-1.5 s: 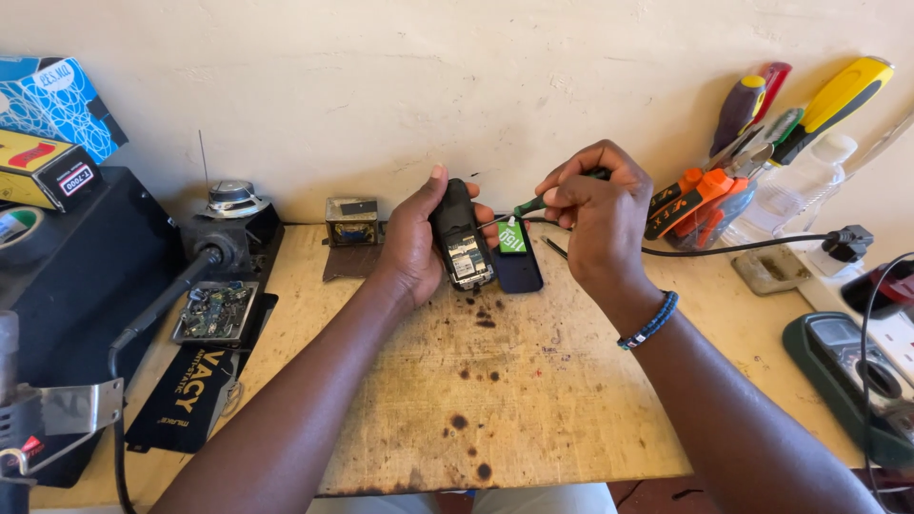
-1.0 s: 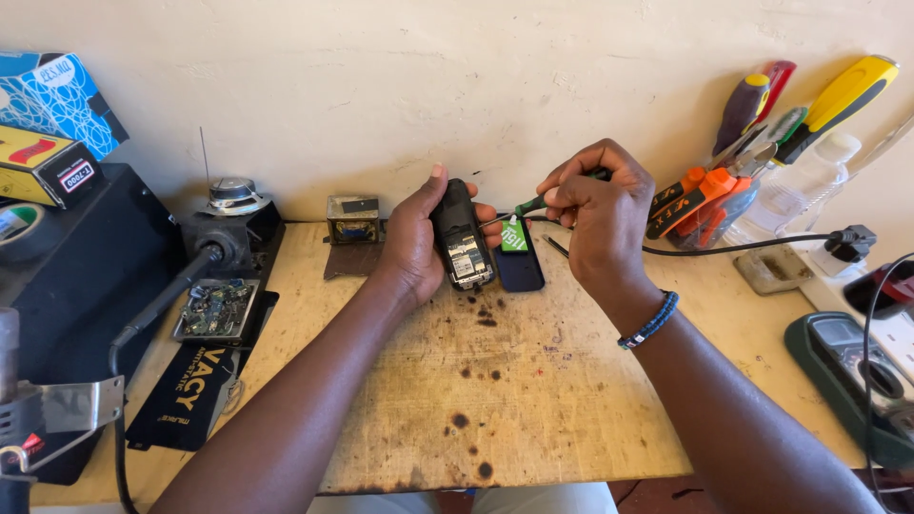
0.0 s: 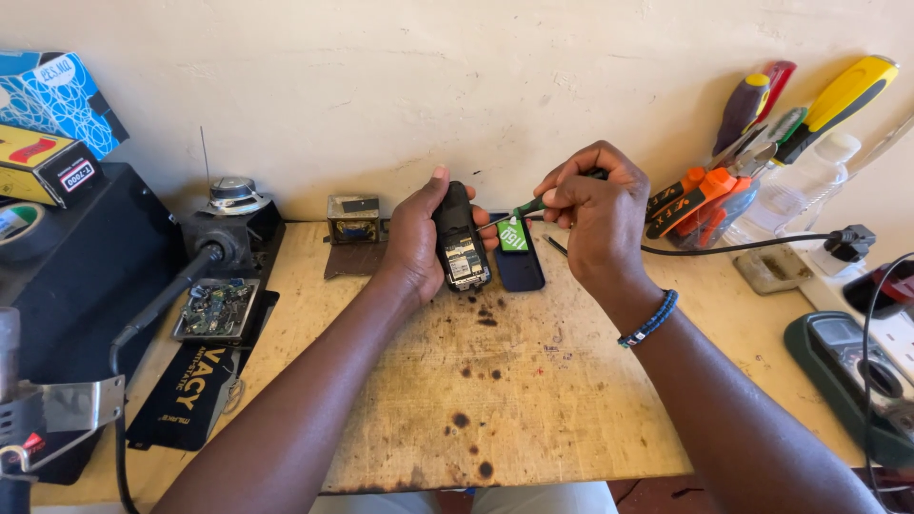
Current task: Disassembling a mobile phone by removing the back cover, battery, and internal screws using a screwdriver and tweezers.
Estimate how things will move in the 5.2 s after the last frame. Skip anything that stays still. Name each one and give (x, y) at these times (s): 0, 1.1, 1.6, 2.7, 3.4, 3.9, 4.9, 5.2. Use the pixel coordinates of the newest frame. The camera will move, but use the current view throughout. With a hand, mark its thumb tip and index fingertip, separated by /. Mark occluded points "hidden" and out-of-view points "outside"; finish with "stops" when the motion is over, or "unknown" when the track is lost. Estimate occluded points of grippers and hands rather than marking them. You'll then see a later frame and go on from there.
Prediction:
black mobile phone: (460, 237) (446, 237) (444, 238) (443, 232) (444, 239) (445, 237) (474, 195) (522, 221)
small green screwdriver: (540, 204) (497, 250) (476, 266) hidden (475, 261) (474, 267) (564, 185) (578, 178)
left hand: (445, 170)/(473, 194) (435, 177)/(453, 193) (432, 177)/(452, 193) (432, 180)/(451, 196) (434, 177)/(450, 193) (433, 178)/(451, 195) (472, 165)/(473, 152) (540, 233)/(544, 201)
right hand: (548, 196)/(560, 189) (496, 242)/(495, 249) (480, 256)/(466, 271) (467, 279)/(423, 308) (450, 289)/(442, 245) (471, 266)/(446, 268) (572, 182)/(562, 179) (583, 182)/(575, 167)

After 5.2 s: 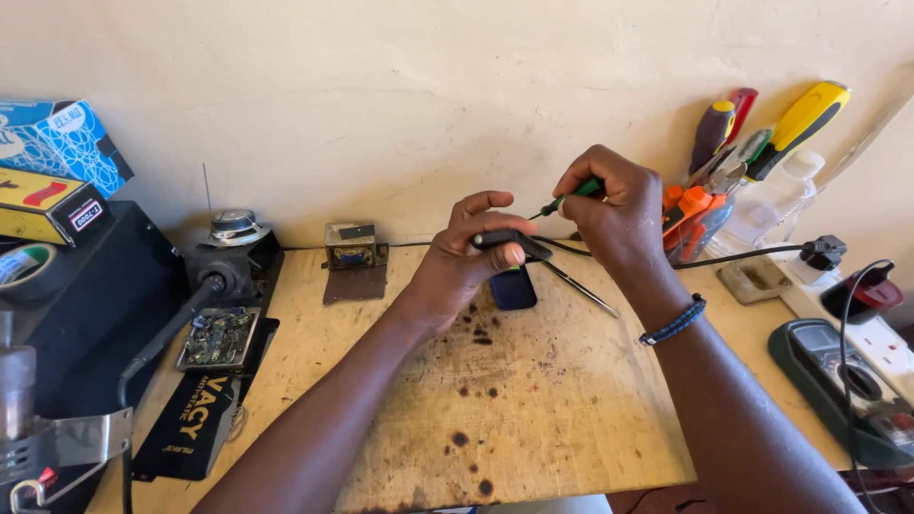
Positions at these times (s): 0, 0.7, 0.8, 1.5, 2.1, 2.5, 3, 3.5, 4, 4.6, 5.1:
black mobile phone: (511, 243) (499, 243) (492, 239) (454, 258) (438, 262) (441, 263) (441, 262) (443, 261) (442, 262) (442, 260) (435, 253)
small green screwdriver: (563, 200) (558, 224) (561, 218) (548, 226) (528, 266) (524, 268) (511, 268) (514, 264) (518, 259) (514, 258) (513, 242)
left hand: (529, 253)/(532, 223) (524, 258)/(528, 232) (518, 258)/(522, 229) (451, 198)/(457, 198) (435, 209)/(434, 215) (435, 208)/(436, 215) (437, 210)/(444, 221) (439, 210)/(446, 221) (439, 209)/(443, 214) (436, 207)/(448, 219) (425, 198)/(430, 208)
right hand: (568, 204)/(560, 190) (554, 233)/(547, 220) (562, 220)/(555, 205) (545, 224)/(555, 209) (511, 262)/(507, 267) (511, 264)/(507, 268) (520, 239)/(512, 251) (528, 253)/(502, 248) (515, 251)/(503, 233) (510, 257)/(510, 238) (504, 242)/(513, 219)

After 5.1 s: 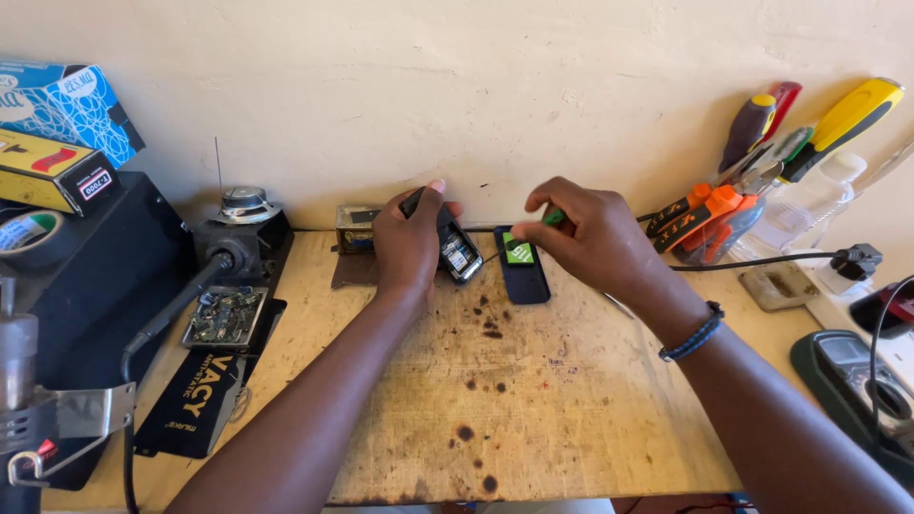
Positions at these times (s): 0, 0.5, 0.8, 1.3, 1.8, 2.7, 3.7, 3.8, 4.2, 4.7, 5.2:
black mobile phone: (448, 240) (451, 237) (456, 239) (467, 244) (484, 236) (475, 243) (475, 242) (475, 241) (473, 240) (470, 237) (487, 243)
small green screwdriver: (530, 233) (534, 236) (562, 222) (595, 259) hidden hidden hidden hidden hidden hidden hidden
metal tweezers: (615, 303) (615, 303) (615, 303) (615, 303) (588, 228) (604, 236) (619, 249) (619, 251) (609, 253) (610, 299) (565, 264)
left hand: (440, 183)/(445, 194) (436, 181)/(443, 188) (445, 178)/(451, 188) (460, 181)/(467, 192) (484, 201)/(473, 194) (464, 206)/(460, 211) (465, 204)/(461, 209) (465, 205)/(458, 211) (465, 206)/(453, 210) (463, 199)/(446, 198) (484, 206)/(470, 204)
right hand: (520, 232)/(531, 208) (532, 242)/(536, 228) (567, 226)/(570, 219) (613, 265)/(612, 263) (592, 265)/(599, 246) (588, 234)/(579, 227) (566, 248)/(564, 237) (560, 254)/(554, 242) (566, 260)/(550, 244) (600, 276)/(539, 264) (550, 270)/(543, 250)

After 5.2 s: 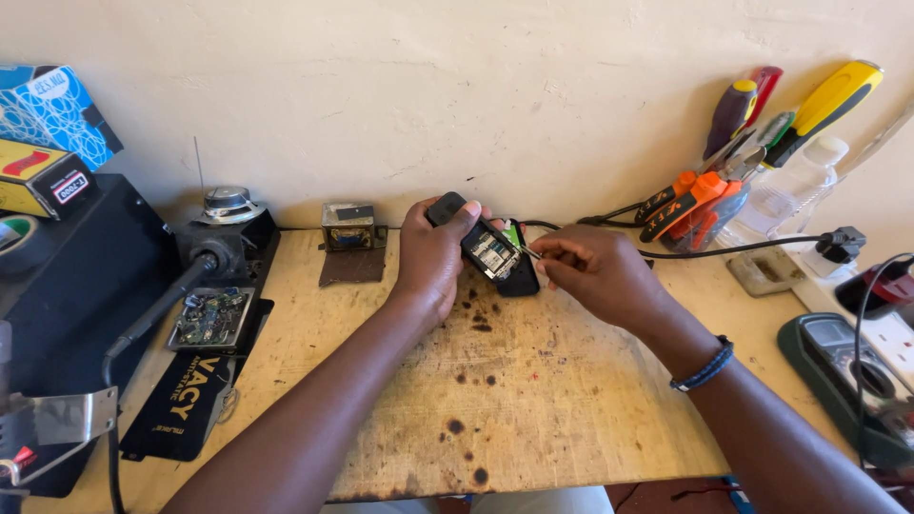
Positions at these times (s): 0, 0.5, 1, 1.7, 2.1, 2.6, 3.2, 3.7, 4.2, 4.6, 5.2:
metal tweezers: (536, 256) (547, 265) (545, 264) (543, 264) (542, 260) (556, 256) (537, 271) (537, 268) (534, 265) (546, 259) (551, 256)
left hand: (471, 201)/(457, 200) (471, 201)/(453, 198) (470, 203)/(454, 198) (472, 204)/(456, 197) (471, 202)/(457, 199) (473, 199)/(452, 187) (452, 200)/(432, 193) (453, 201)/(434, 192) (454, 205)/(439, 204) (466, 201)/(442, 193) (487, 225)/(453, 196)
right hand: (539, 264)/(532, 244) (530, 263)/(522, 259) (525, 259)/(520, 259) (523, 261)/(522, 260) (526, 255)/(519, 256) (535, 252)/(530, 248) (518, 269)/(516, 265) (516, 265)/(516, 260) (516, 259)/(513, 257) (529, 252)/(529, 252) (533, 246)/(527, 242)

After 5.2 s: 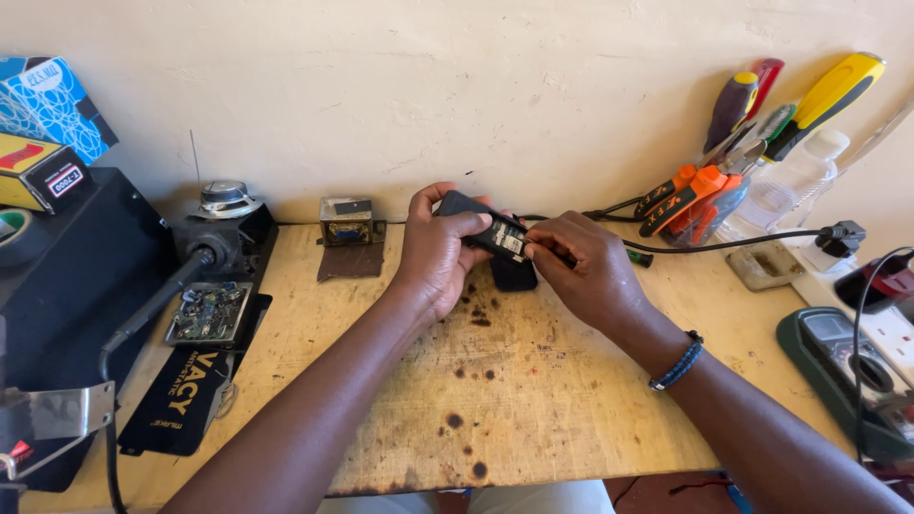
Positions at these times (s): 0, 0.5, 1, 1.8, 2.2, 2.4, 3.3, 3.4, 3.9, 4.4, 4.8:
black mobile phone: (486, 228) (491, 229) (495, 229) (496, 230) (497, 234) (496, 234) (502, 228) (500, 227) (487, 248) stops
metal tweezers: (548, 250) (526, 254) (521, 255) (522, 254) (520, 248) (526, 246) (575, 231) (570, 232) (549, 255) stops
left hand: (484, 219)/(450, 190) (497, 221)/(452, 208) (504, 223)/(455, 212) (508, 228)/(460, 218) (502, 227)/(462, 225) (500, 233)/(461, 223) (502, 230)/(473, 180) (503, 224)/(471, 178) (514, 229)/(502, 191) stops
right hand: (531, 240)/(525, 236) (518, 252)/(520, 248) (519, 259)/(520, 258) (521, 261)/(520, 255) (519, 251)/(523, 249) (522, 247)/(527, 247) (556, 220)/(554, 214) (551, 225)/(549, 218) (524, 246)/(521, 241) stops

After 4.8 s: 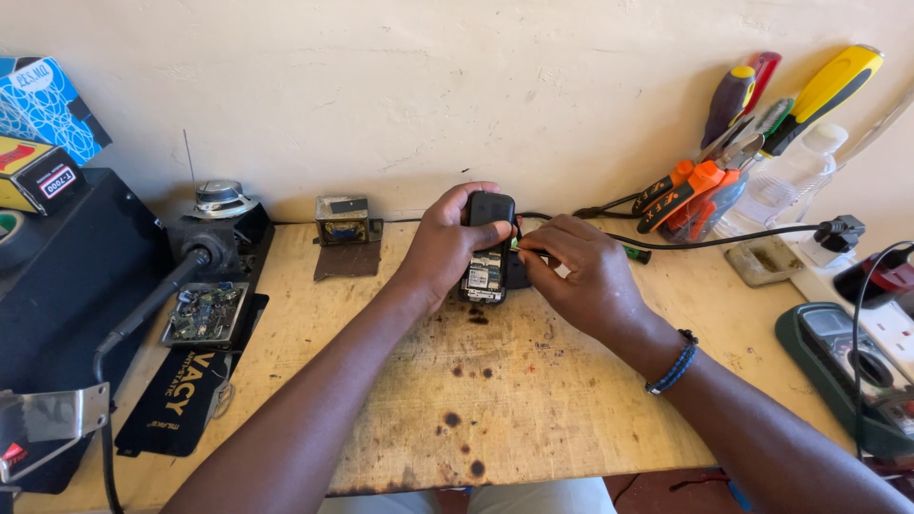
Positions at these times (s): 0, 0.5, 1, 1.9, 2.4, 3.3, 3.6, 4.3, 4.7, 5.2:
black mobile phone: (487, 248) (490, 252) (491, 237) (482, 235) (446, 224) (437, 212) (431, 218) (429, 211) stops
metal tweezers: (537, 253) (538, 255) (532, 242) (555, 245) (563, 275) stops
left hand: (509, 232)/(498, 187) (518, 236)/(506, 193) (512, 224)/(496, 173) (495, 190)/(496, 171) (439, 171)/(457, 168) (423, 179)/(424, 149) (424, 191)/(430, 154) (438, 260)/(425, 149) stops
right hand: (520, 247)/(516, 244) (519, 253)/(517, 252) (528, 239)/(531, 239) (558, 243)/(555, 238) (516, 215)/(512, 212) (446, 268)/(447, 215) (445, 272)/(434, 216) (445, 260)/(437, 217) stops

